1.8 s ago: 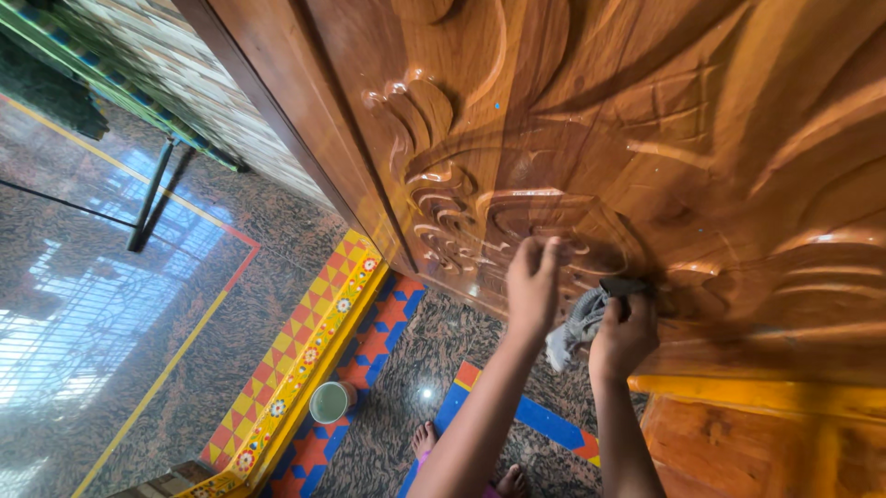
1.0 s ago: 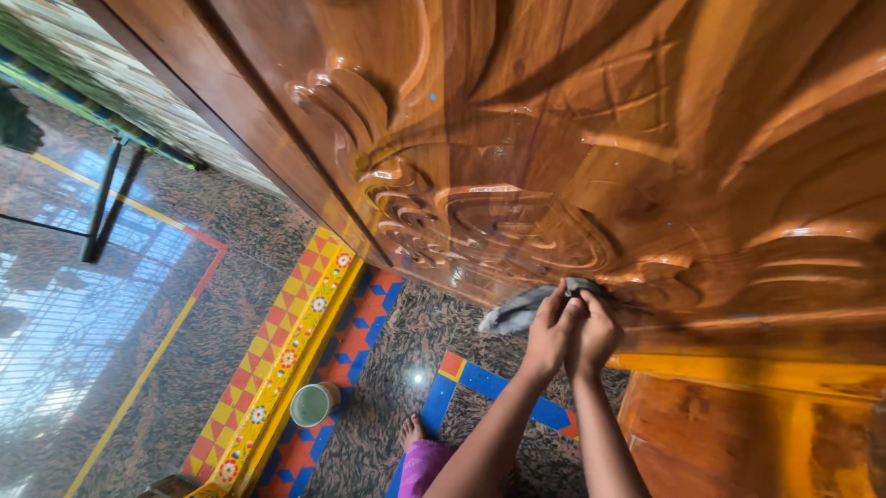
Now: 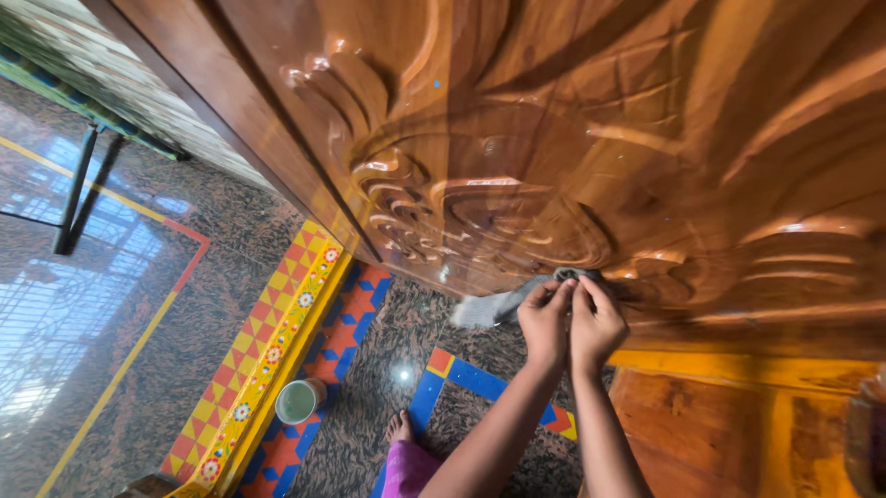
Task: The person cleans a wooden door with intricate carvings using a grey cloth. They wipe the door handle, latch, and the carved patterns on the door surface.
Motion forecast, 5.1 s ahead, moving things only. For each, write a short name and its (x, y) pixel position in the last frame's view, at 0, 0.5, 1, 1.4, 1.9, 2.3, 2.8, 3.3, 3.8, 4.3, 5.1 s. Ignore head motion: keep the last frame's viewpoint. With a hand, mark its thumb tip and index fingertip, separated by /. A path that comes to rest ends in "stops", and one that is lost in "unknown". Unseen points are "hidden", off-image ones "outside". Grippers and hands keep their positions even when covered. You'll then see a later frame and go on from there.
grey checked cloth: (519, 296) (608, 284) (598, 316) (655, 296) (641, 313) (709, 286) (765, 308) (739, 323) (681, 333) (601, 313) (697, 328)
left hand: (567, 287)/(567, 289) (606, 288)/(599, 289) (657, 306)/(651, 302) (647, 304)/(639, 302) (670, 311)/(665, 306) (703, 297)/(696, 291) (798, 335)/(806, 319) (738, 334)/(742, 322) (688, 335)/(678, 334) (590, 317)/(585, 317) (683, 329)/(679, 327)
right hand: (581, 285)/(585, 278) (617, 299)/(619, 287) (669, 315)/(675, 303) (660, 309)/(665, 298) (676, 318)/(682, 312) (710, 303)/(724, 298) (808, 332)/(828, 330) (761, 332)/(768, 329) (704, 339)/(710, 340) (611, 318)/(619, 316) (700, 333)/(706, 329)

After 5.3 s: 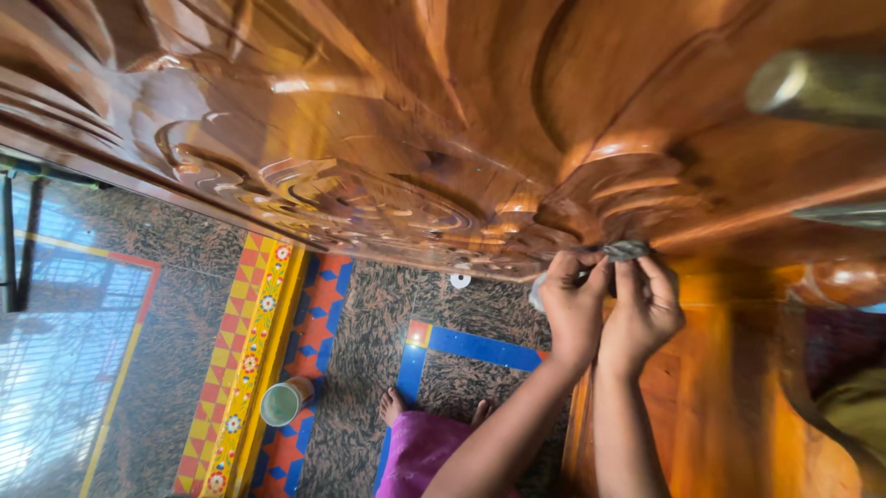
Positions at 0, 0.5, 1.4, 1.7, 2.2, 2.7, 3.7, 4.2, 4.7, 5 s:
grey checked cloth: (619, 253) (625, 254) (548, 274) (526, 264) (383, 247) (292, 266) (349, 266) (299, 179) (263, 224) (306, 247)
left hand: (608, 259)/(604, 257) (696, 259)/(695, 230) (560, 267)/(558, 254) (517, 274)/(512, 255) (381, 259)/(370, 240) (316, 244)/(311, 240) (389, 239)/(386, 240) (296, 200)/(301, 208) (284, 233)/(295, 241) (322, 242)/(325, 254)
right hand: (624, 259)/(635, 251) (718, 258)/(737, 226) (580, 255)/(598, 247) (550, 250)/(560, 249) (403, 237)/(407, 231) (370, 231)/(371, 229) (432, 232)/(432, 228) (298, 185)/(303, 194) (245, 224)/(250, 233) (305, 237)/(309, 241)

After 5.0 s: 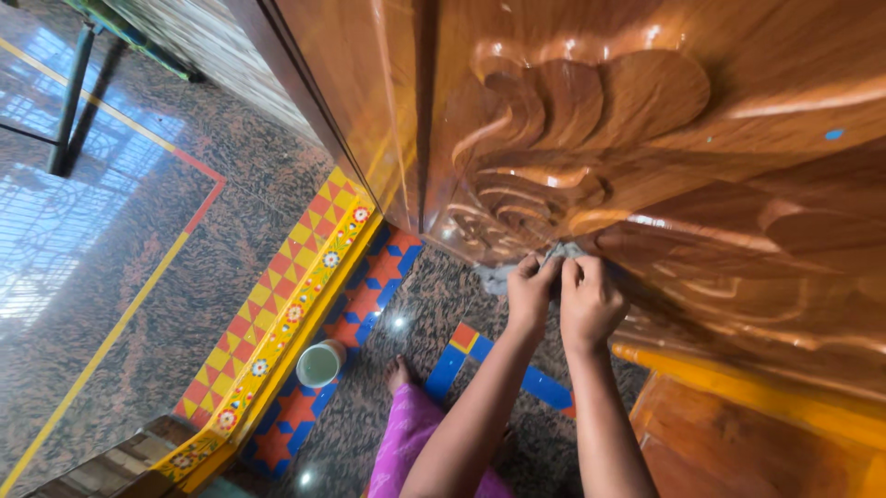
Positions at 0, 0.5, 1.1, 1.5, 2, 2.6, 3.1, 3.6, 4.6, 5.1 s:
grey checked cloth: (551, 259) (526, 263) (539, 259) (544, 259) (526, 245) (539, 239) (548, 236) (541, 247) (512, 223) (484, 192)
left hand: (557, 256)/(555, 269) (518, 263)/(515, 271) (531, 261)/(531, 257) (545, 269)/(544, 274) (527, 252)/(529, 253) (537, 239)/(533, 250) (541, 235)/(519, 251) (536, 240)/(522, 237) (487, 215)/(487, 229) (457, 193)/(446, 165)
right hand: (574, 254)/(579, 261) (537, 264)/(540, 265) (536, 271)/(555, 258) (545, 281)/(554, 265) (527, 265)/(531, 257) (558, 246)/(553, 253) (567, 240)/(560, 239) (561, 249)/(547, 245) (520, 227)/(513, 228) (474, 184)/(484, 177)

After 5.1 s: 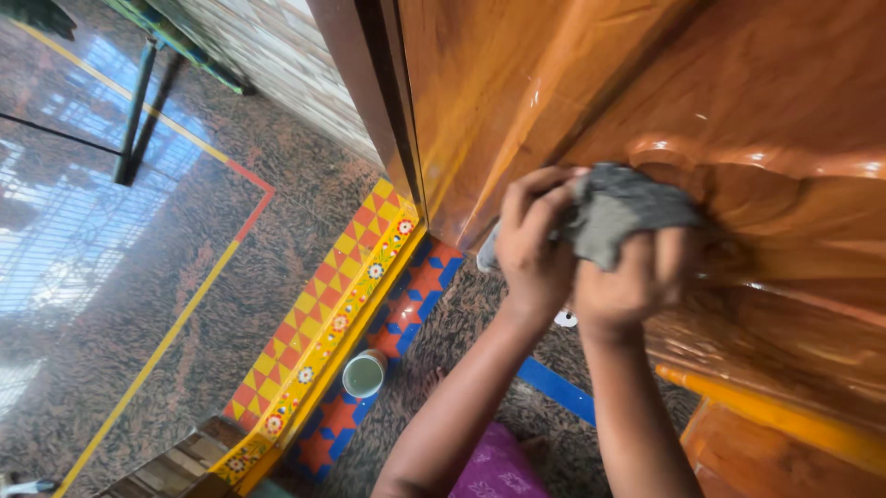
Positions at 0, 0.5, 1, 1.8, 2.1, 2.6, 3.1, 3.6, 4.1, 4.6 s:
grey checked cloth: (616, 210) (521, 237) (565, 264) (727, 339) (638, 279) (733, 345) (856, 398) (702, 312) (794, 376) outside
left hand: (575, 207)/(574, 177) (518, 245)/(510, 234) (557, 274)/(551, 258) (699, 329)/(704, 317) (625, 285)/(627, 279) (741, 345)/(743, 340) (832, 385)/(824, 380) (683, 308)/(683, 305) (796, 366)/(798, 362) outside
right hand: (604, 200)/(620, 193) (520, 248)/(519, 243) (567, 291)/(562, 276) (711, 355)/(728, 344) (647, 308)/(651, 300) (758, 371)/(769, 364) (850, 406)/(863, 411) (711, 325)/(719, 326) (846, 392)/(874, 392) outside

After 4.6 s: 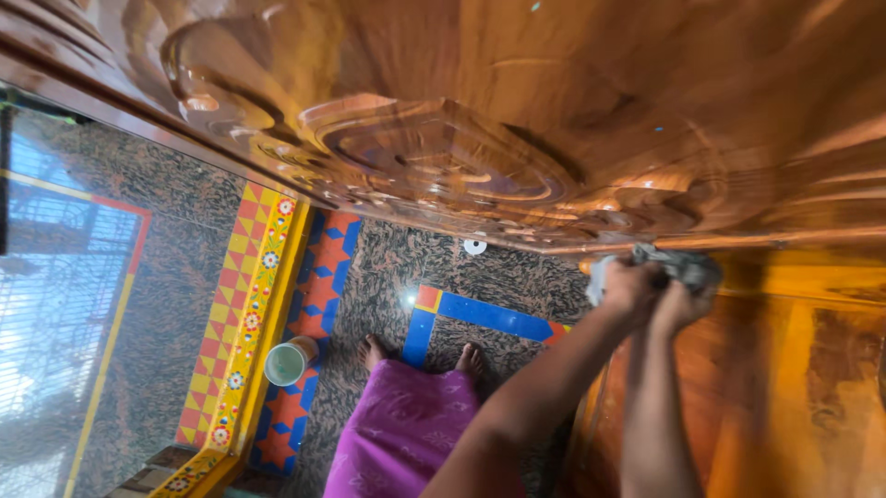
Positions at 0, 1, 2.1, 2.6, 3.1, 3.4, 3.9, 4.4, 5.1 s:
grey checked cloth: (667, 268) (531, 331) outside hidden hidden hidden hidden hidden hidden
left hand: (658, 257)/(654, 245) (453, 323)/(481, 320) unknown
right hand: (674, 262)/(691, 257) (579, 316)/(565, 318) outside/(400, 489) unknown

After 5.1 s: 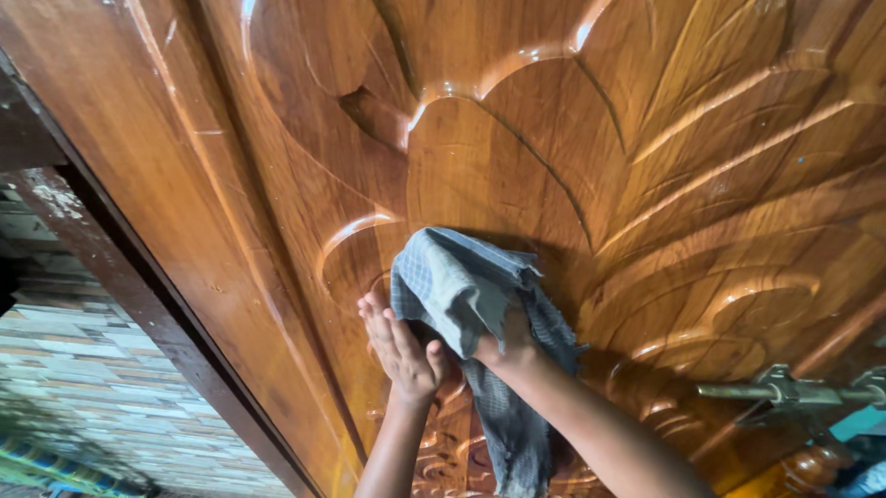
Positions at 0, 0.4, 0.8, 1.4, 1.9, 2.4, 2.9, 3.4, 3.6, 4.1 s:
grey checked cloth: (478, 318) (550, 326) (691, 319) outside (799, 332) outside outside (860, 339) outside outside
left hand: (435, 341)/(388, 308) (436, 338)/(386, 307) (440, 325)/(393, 295) (480, 311)/(441, 287) (798, 299)/(822, 240) (796, 297)/(819, 242) (779, 283)/(799, 232) (779, 287)/(808, 239) stops
right hand: (436, 301)/(439, 271) (511, 298)/(521, 276) (668, 297)/(686, 272) outside (822, 295)/(843, 275) outside outside (858, 302)/(872, 280) outside outside

